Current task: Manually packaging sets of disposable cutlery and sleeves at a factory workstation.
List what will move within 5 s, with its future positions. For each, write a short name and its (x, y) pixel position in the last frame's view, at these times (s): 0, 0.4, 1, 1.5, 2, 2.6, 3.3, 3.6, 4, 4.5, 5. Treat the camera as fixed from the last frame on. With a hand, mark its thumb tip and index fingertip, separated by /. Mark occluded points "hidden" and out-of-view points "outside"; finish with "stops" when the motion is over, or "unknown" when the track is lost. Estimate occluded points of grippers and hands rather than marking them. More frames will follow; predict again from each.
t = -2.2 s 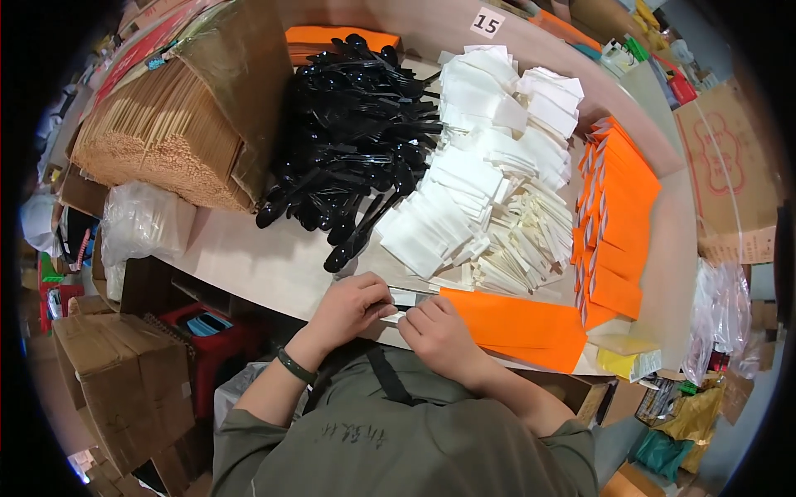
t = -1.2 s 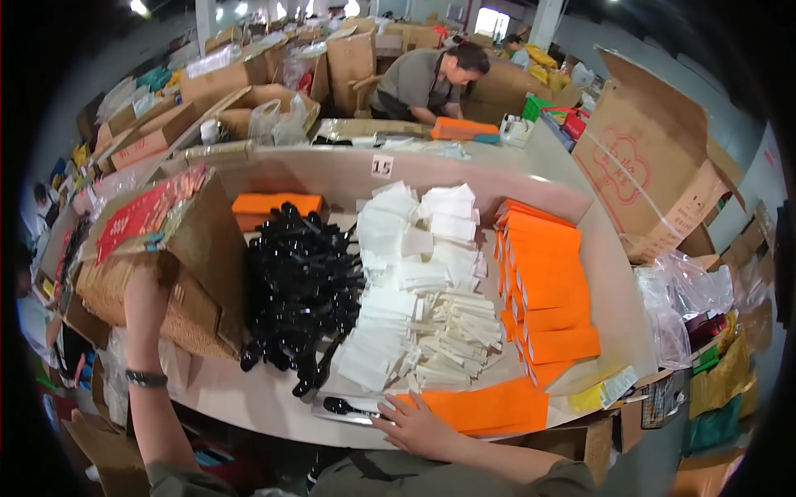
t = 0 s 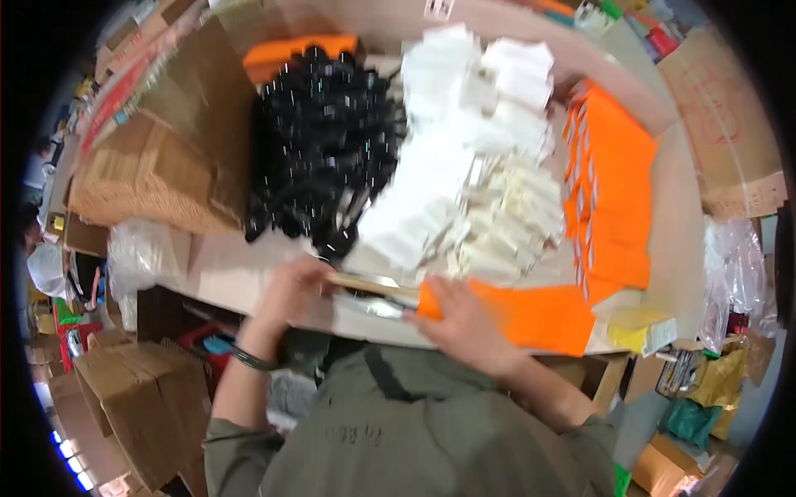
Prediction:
metal scoop: (379, 304) (379, 304) (394, 310) (497, 327) (406, 307) (376, 301) stops
orange paper sleeve: (512, 313) (504, 314) (515, 306) (616, 258) (616, 258) (616, 258) hidden hidden hidden hidden hidden
orange paper sleeve: hidden hidden hidden (539, 307) (526, 310) (506, 314) stops
black plastic spoon: hidden hidden hidden hidden hidden hidden (304, 272) (298, 279) (278, 280) (365, 302) (365, 302)
pair of wooden chopsticks: (371, 287) (392, 290) hidden hidden hidden hidden hidden hidden hidden hidden hidden
white folded napkin: hidden hidden hidden hidden hidden (391, 245) (372, 266) (375, 304) (382, 297) stops
paper-wrapped toothpick: hidden hidden hidden hidden hidden (481, 198) (402, 267) (370, 296) (375, 297) hidden hidden
left hand: (327, 288)/(332, 283) (377, 284)/(349, 264) (389, 316)/(384, 286) (434, 364)/(437, 334) (362, 337)/(364, 299) (314, 267)/(312, 249) (294, 227)/(277, 220) (302, 271)/(294, 263) (282, 292)/(278, 281) (207, 199)/(206, 192) (131, 158)/(128, 147)
right hand: (420, 332)/(407, 308) (412, 331)/(417, 304) (423, 320)/(435, 310) (445, 325)/(458, 303) (453, 306)/(461, 310) (479, 204)/(478, 197) (398, 287)/(406, 282) (397, 311)/(398, 306) (433, 309)/(432, 295) (409, 327)/(401, 309) (424, 328)/(407, 313)

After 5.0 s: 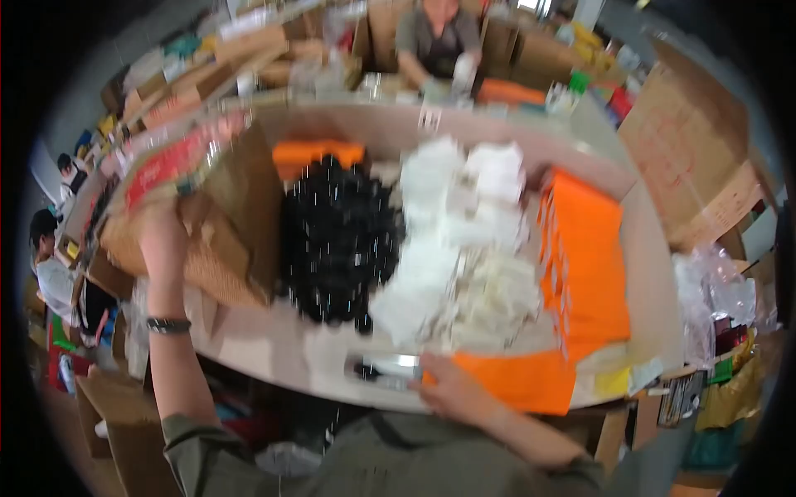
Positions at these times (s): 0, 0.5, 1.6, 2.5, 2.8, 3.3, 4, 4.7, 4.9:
metal scoop: (388, 370) (388, 370) (388, 370) (388, 370) (388, 370) (416, 357) (411, 356) (404, 371) (381, 373)
orange paper sleeve: (504, 376) (504, 376) (503, 371) (504, 372) (507, 370) (554, 328) (607, 312) stops
orange paper sleeve: hidden hidden hidden hidden hidden (496, 385) (516, 371) (502, 366) (494, 370)
black plastic spoon: (376, 372) (376, 372) (381, 372) (393, 370) hidden hidden hidden hidden hidden
pair of wooden chopsticks: hidden (355, 362) (377, 356) (390, 354) hidden hidden hidden hidden hidden
left hand: (175, 217)/(173, 206) (307, 358)/(310, 357) (362, 360)/(356, 353) (378, 357)/(365, 347) (407, 350)/(413, 346) (372, 362)/(368, 348) (385, 389)/(374, 366) (386, 391)/(388, 351) (344, 363)/(339, 340)
right hand: (426, 395)/(411, 381) (431, 393)/(412, 380) (403, 390)/(395, 377) (415, 385)/(409, 358) (418, 384)/(414, 363) (476, 352)/(480, 348) (437, 380)/(457, 378) (427, 358)/(437, 359) (493, 313)/(500, 316)

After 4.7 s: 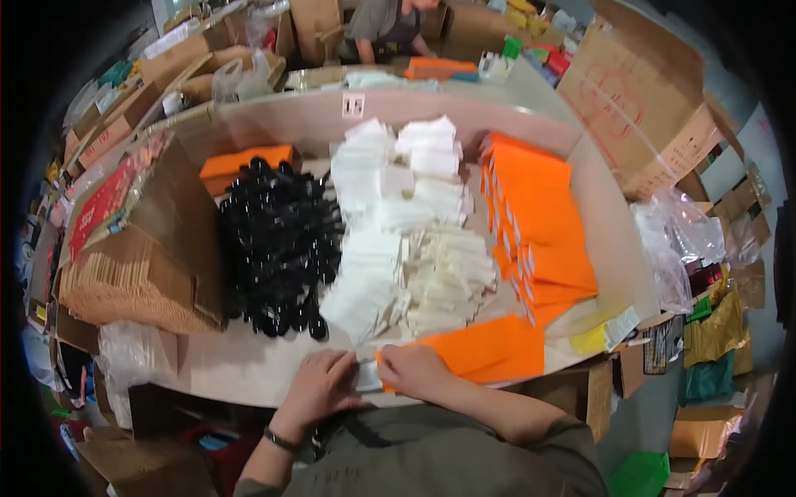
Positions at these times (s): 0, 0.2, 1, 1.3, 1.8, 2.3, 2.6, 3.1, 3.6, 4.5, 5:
metal scoop: (367, 375) (345, 381) (345, 381) (345, 381) (345, 381) (345, 381) (345, 381) (345, 381) (345, 381) (366, 345) (343, 321)
orange paper sleeve: (463, 352) (456, 358) (456, 358) (456, 358) (456, 358) (456, 358) (456, 358) (456, 358) (456, 362) (527, 302) (556, 281)
black plastic spoon: hidden hidden hidden (268, 282) (296, 363) (340, 380) (340, 380) (340, 380) (347, 384) hidden hidden
pair of wooden chopsticks: hidden hidden hidden hidden hidden hidden hidden (135, 316) (350, 364) hidden hidden
white folded napkin: hidden hidden (347, 314) (346, 320) (333, 382) (350, 376) (350, 376) (350, 376) (352, 373) hidden hidden
paper-wrapped toothpick: hidden (443, 294) hidden hidden (337, 379) hidden hidden hidden hidden hidden hidden
left hand: (356, 398)/(346, 358) (309, 378)/(298, 356) (267, 306)/(266, 298) (268, 292)/(264, 285) (298, 372)/(295, 365) (208, 337)/(219, 332) (140, 264)/(137, 255) (148, 369)/(155, 368) (339, 375)/(327, 371) (330, 382)/(320, 368) (332, 361)/(328, 340)
right hand: (387, 358)/(397, 356) (444, 299)/(453, 301) (363, 337)/(363, 336) (356, 338)/(360, 335) (358, 386)/(363, 380) (379, 398)/(362, 385) (374, 394)/(366, 381) (388, 398)/(372, 385) (380, 394)/(364, 377) (448, 321)/(460, 318) (383, 363)/(396, 352)

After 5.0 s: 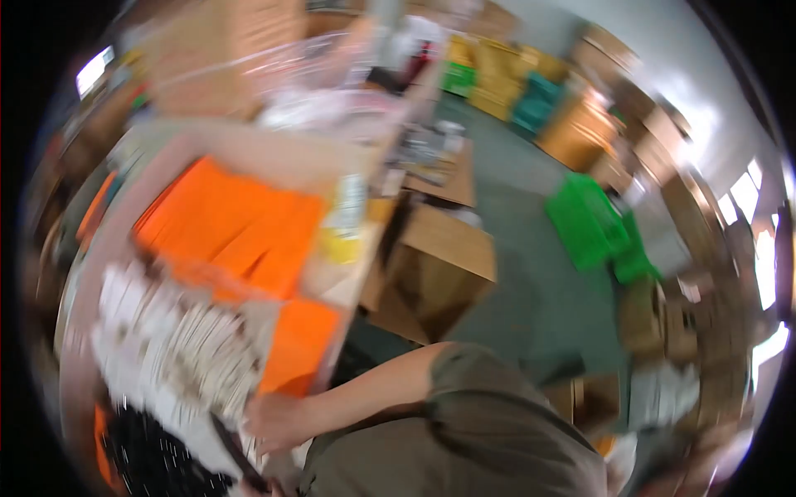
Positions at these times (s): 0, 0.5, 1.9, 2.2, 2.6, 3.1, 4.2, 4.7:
metal scoop: (236, 450) (288, 469) (273, 486) stops
orange paper sleeve: (294, 354) (302, 362) (280, 395) (280, 395) (280, 395) (280, 395) (280, 395) (275, 401)
white folded napkin: hidden hidden (235, 444) (285, 472) (284, 469) (284, 469) (284, 469) hidden
left hand: (266, 477)/(248, 470) outside outside outside outside unknown
right hand: (268, 451)/(265, 433) (286, 439)/(288, 432) (237, 441)/(238, 436) (283, 467)/(279, 460) (280, 467)/(271, 463) (302, 459)/(288, 465) (301, 450)/(286, 459) (302, 456)/(273, 454)

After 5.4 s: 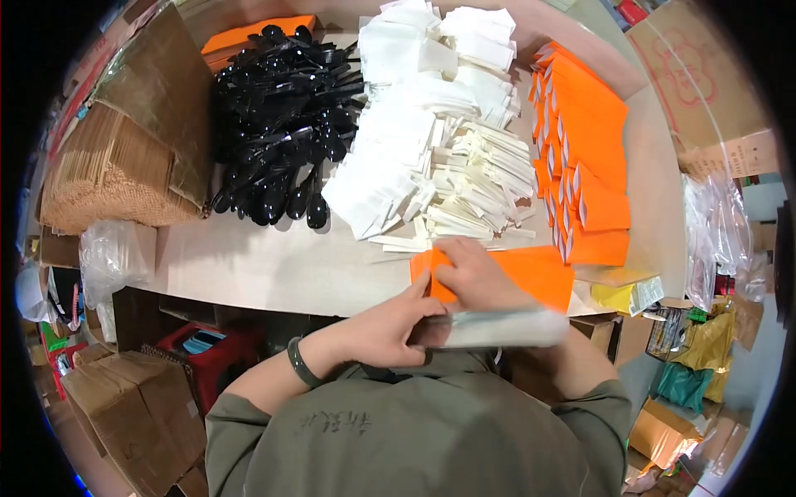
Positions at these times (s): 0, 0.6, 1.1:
metal scoop: (491, 329) (370, 284) (348, 273)
orange paper sleeve: (504, 273) (495, 279) (467, 265)
left hand: (422, 348)/(443, 316) (335, 306)/(337, 261) (297, 255)/(289, 231)
right hand: (441, 304)/(439, 276) (405, 270)/(413, 272) (517, 208)/(524, 207)

